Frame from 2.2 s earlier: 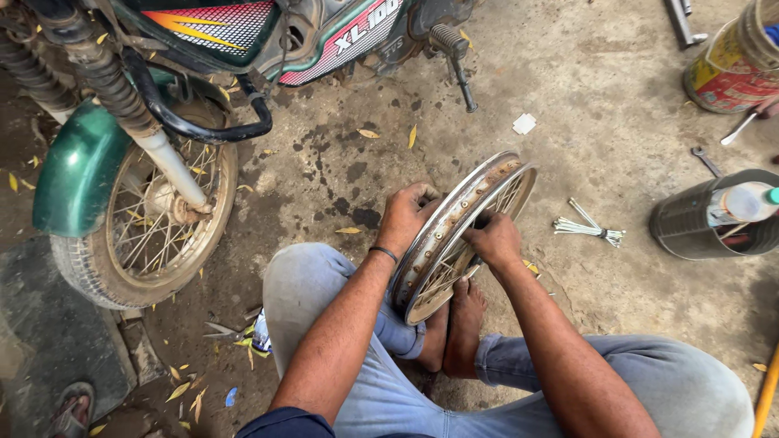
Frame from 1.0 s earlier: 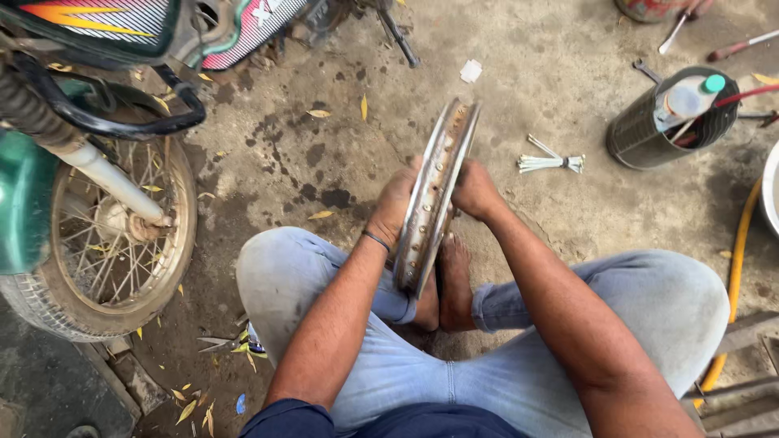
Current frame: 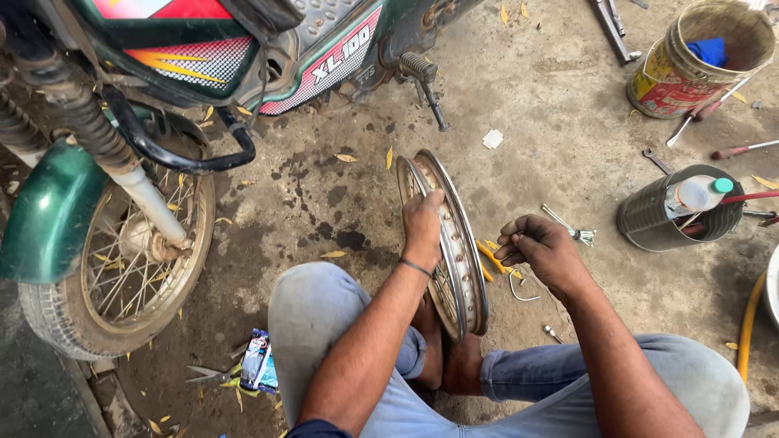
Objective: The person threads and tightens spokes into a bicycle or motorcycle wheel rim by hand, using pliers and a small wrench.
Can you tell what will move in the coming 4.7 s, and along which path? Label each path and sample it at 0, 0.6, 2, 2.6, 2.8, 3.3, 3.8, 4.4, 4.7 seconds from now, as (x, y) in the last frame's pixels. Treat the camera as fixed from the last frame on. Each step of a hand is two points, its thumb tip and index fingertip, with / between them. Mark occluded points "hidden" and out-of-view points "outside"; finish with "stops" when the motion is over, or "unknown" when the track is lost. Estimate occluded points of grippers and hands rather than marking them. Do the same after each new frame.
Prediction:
spoked metal wheel rim: (443, 243) (466, 253) (470, 257) (482, 277) (474, 279) (476, 276) stops
small metal spoke nipple: (511, 238) (503, 218) hidden hidden hidden hidden hidden hidden hidden
left hand: (440, 191)/(441, 202) (476, 205)/(484, 229) (486, 208)/(497, 229) (491, 238)/(503, 234) (492, 240)/(503, 239) (490, 237)/(499, 241) stops
right hand: (514, 240)/(505, 235) (509, 220)/(512, 216) (492, 238)/(498, 229) (502, 243)/(508, 229) (503, 248)/(510, 235) (501, 249)/(511, 238) (498, 249)/(504, 236) stops

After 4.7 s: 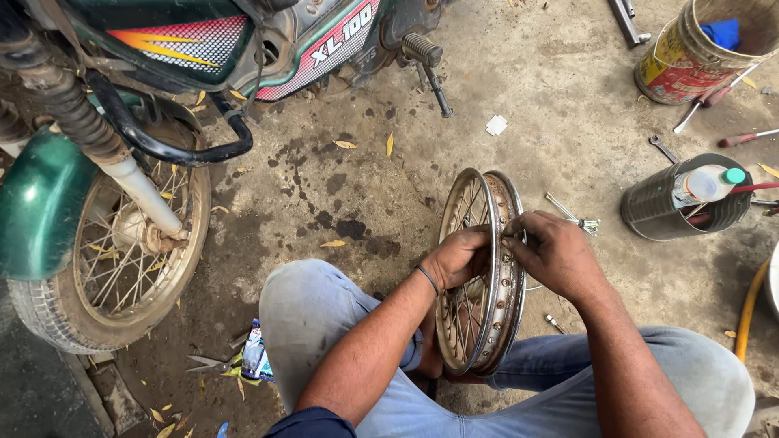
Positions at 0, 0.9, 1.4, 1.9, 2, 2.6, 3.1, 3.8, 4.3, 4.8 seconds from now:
spoked metal wheel rim: (482, 273) (484, 272) (482, 272) (480, 274) (483, 270) (479, 238) (464, 237) (491, 238) (479, 224) hidden
small metal spoke nipple: hidden hidden hidden (526, 233) (540, 218) hidden hidden hidden hidden hidden
left hand: (500, 234)/(511, 237) (498, 235)/(510, 236) (495, 237)/(509, 231) (489, 224)/(506, 233) (496, 232)/(505, 245) (465, 210)/(463, 221) (428, 200)/(436, 220) (455, 215)/(454, 222) (455, 183)/(454, 191) unknown
right hand: (510, 247)/(519, 236) (506, 246)/(516, 235) (508, 245)/(517, 232) (516, 238)/(522, 226) (532, 227)/(538, 213) (628, 326)/(629, 325) (535, 368)/(541, 365) (558, 366)/(564, 366) (571, 423)/(578, 425) (574, 376)/(580, 376)

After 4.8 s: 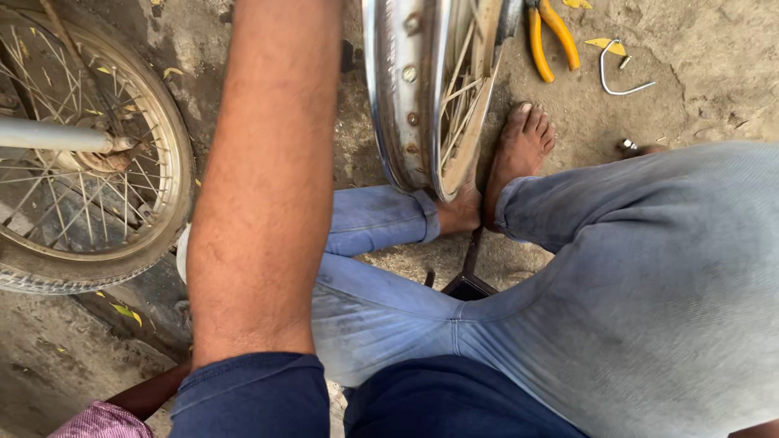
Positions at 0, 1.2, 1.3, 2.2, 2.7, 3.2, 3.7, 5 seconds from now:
spoked metal wheel rim: hidden (478, 107) (464, 98) (340, 205) (372, 181) (384, 193) (375, 171) (394, 179)
small open-end spoke wrench: hidden hidden hidden outside (472, 58) (496, 93) (497, 110) (451, 111)
right hand: (673, 172)/(685, 168) outside outside (407, 44)/outside (491, 96)/(500, 45) (516, 88)/(509, 59) (523, 125)/(521, 100) (457, 137)/(460, 117)

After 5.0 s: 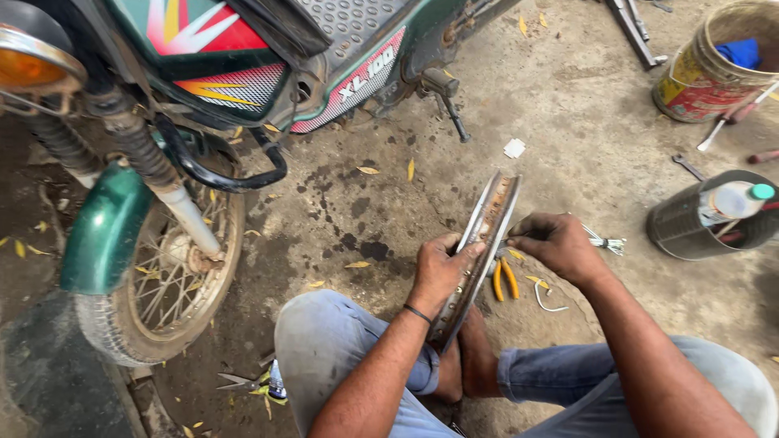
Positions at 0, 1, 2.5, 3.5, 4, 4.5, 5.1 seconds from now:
right hand: (513, 252)/(512, 247) (487, 286)/(486, 289) (509, 258)/(507, 253) (508, 250)/(508, 242) (507, 250)/(507, 244) (505, 256)/(505, 250) (513, 249)/(513, 242)

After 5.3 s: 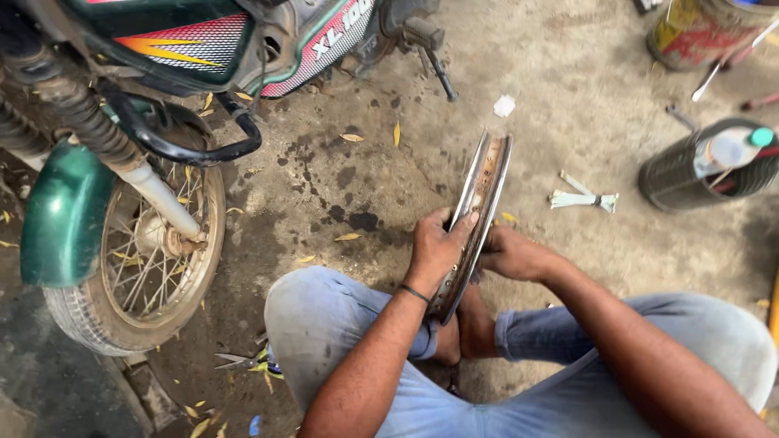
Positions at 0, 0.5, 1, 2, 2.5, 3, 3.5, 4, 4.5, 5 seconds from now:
spoked metal wheel rim: (472, 227) (473, 221) (464, 219) (474, 229) (471, 238) (472, 227) (473, 225) (470, 227) (461, 218) (459, 214)
small open-end spoke wrench: (505, 210) (495, 224) (484, 237) (508, 208) (496, 232) (498, 225) (500, 219) (503, 212) (497, 211) (492, 211)
left hand: (476, 213)/(474, 216) (469, 205)/(470, 220) (468, 212)/(464, 217) (476, 217)/(471, 224) (474, 221)/(469, 225) (471, 221)/(469, 229) (471, 210)/(467, 214) (473, 209)/(466, 212) (465, 205)/(461, 209) (463, 204)/(455, 212)
right hand: (478, 255)/(475, 252) (477, 254)/(474, 254) (484, 249)/(485, 246) (509, 217)/(513, 211) (500, 239)/(498, 233) (485, 255)/(481, 251) (505, 228)/(513, 228) (510, 218)/(513, 210) (467, 253)/(460, 246) (497, 220)/(499, 219)

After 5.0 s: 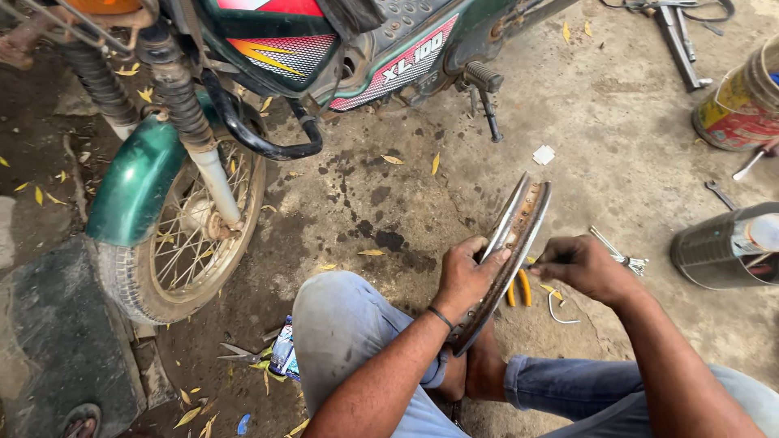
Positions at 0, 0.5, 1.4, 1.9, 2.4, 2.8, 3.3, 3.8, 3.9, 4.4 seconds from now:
small open-end spoke wrench: (531, 265) (533, 265) (538, 263) (537, 255) (536, 245) (533, 249) (529, 253) (524, 253) (528, 237) (536, 229)
left hand: (507, 253)/(496, 259) (507, 247)/(503, 251) (511, 253)/(503, 260) (503, 244)/(499, 251) (503, 250)/(495, 252) (497, 242)/(490, 252) (500, 247)/(492, 254) (491, 240)/(488, 249) (498, 242)/(492, 250) (504, 245)/(498, 249)
right hand: (535, 275)/(536, 275) (501, 294)/(496, 290) (537, 276)/(541, 271) (500, 291)/(499, 290) (534, 257)/(540, 249) (494, 288)/(491, 283) (530, 265)/(538, 264) (524, 262)/(526, 254) (531, 243)/(538, 227) (536, 243)/(540, 231)

